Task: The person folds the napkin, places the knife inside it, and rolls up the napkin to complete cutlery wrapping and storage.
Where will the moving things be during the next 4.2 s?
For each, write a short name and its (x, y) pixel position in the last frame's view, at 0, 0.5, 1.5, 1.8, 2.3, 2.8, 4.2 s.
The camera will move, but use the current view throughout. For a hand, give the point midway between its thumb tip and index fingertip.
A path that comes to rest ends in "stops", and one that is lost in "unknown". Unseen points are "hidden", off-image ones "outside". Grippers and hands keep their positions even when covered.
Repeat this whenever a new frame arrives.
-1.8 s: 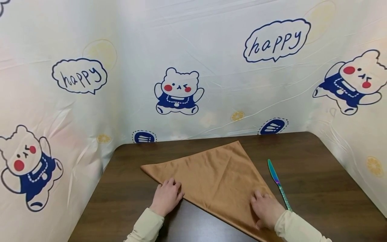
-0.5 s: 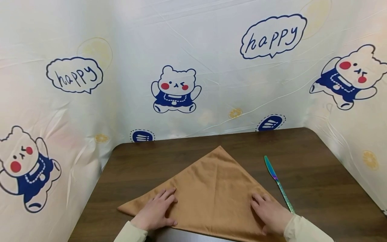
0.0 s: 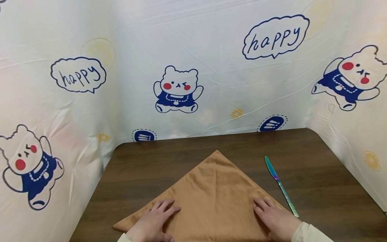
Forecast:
brown satin napkin: (216, 204) (216, 209) stops
left hand: (172, 224) (173, 232) (173, 236) (172, 236) (171, 234) (167, 237) outside
right hand: (255, 223) (255, 229) (252, 230) (255, 226) (255, 223) (255, 223) (265, 222)

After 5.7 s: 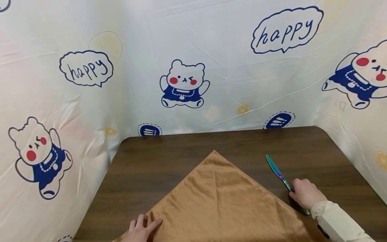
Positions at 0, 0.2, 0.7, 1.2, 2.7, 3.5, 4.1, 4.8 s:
iridescent table knife: (286, 182) (287, 183) (288, 183) (286, 180) (255, 201) (249, 214) (245, 222) (237, 227)
left hand: (156, 241) (157, 239) (159, 237) (159, 232) stops
right hand: (288, 195) (288, 195) (288, 195) (288, 192) (264, 210) (259, 219) (255, 226) (245, 229)

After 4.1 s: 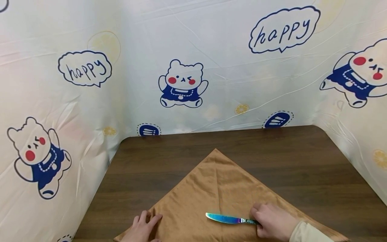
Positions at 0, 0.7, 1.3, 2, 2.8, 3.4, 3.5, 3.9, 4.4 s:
iridescent table knife: (243, 221) (235, 226) (229, 230) (220, 232) stops
right hand: (253, 225) (244, 228) (236, 231) (228, 232) (225, 233) stops

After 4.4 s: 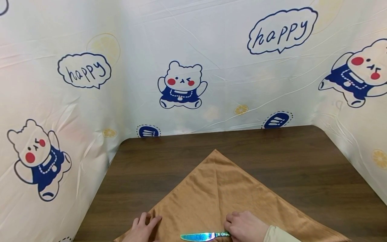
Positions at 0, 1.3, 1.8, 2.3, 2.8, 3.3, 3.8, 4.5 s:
brown satin napkin: (218, 204) (218, 204) (218, 204) (218, 204) (219, 204) (221, 200) (224, 191) (224, 182)
iridescent table knife: (218, 235) (218, 234) (218, 234) (218, 234) (218, 234) (220, 229) (224, 217) (223, 205)
left hand: (157, 234) (159, 237) (164, 231) (165, 234) (165, 233) (167, 228) (171, 216) (173, 203)
right hand: (226, 235) (253, 223) (260, 231) (262, 229) (262, 230) (264, 224) (265, 213) (263, 201)

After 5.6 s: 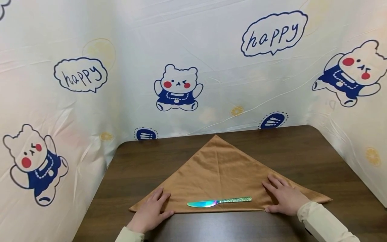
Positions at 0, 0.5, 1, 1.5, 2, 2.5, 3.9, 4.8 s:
left hand: (166, 203) (148, 207) (132, 211) (128, 214) (129, 213) (132, 214) (144, 205) (156, 200)
right hand: (257, 196) (262, 195) (268, 197) stops

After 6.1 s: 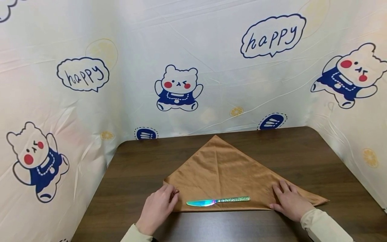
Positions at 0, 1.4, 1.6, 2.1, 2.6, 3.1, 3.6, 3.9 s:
left hand: (170, 196) (188, 200) (191, 200) unknown

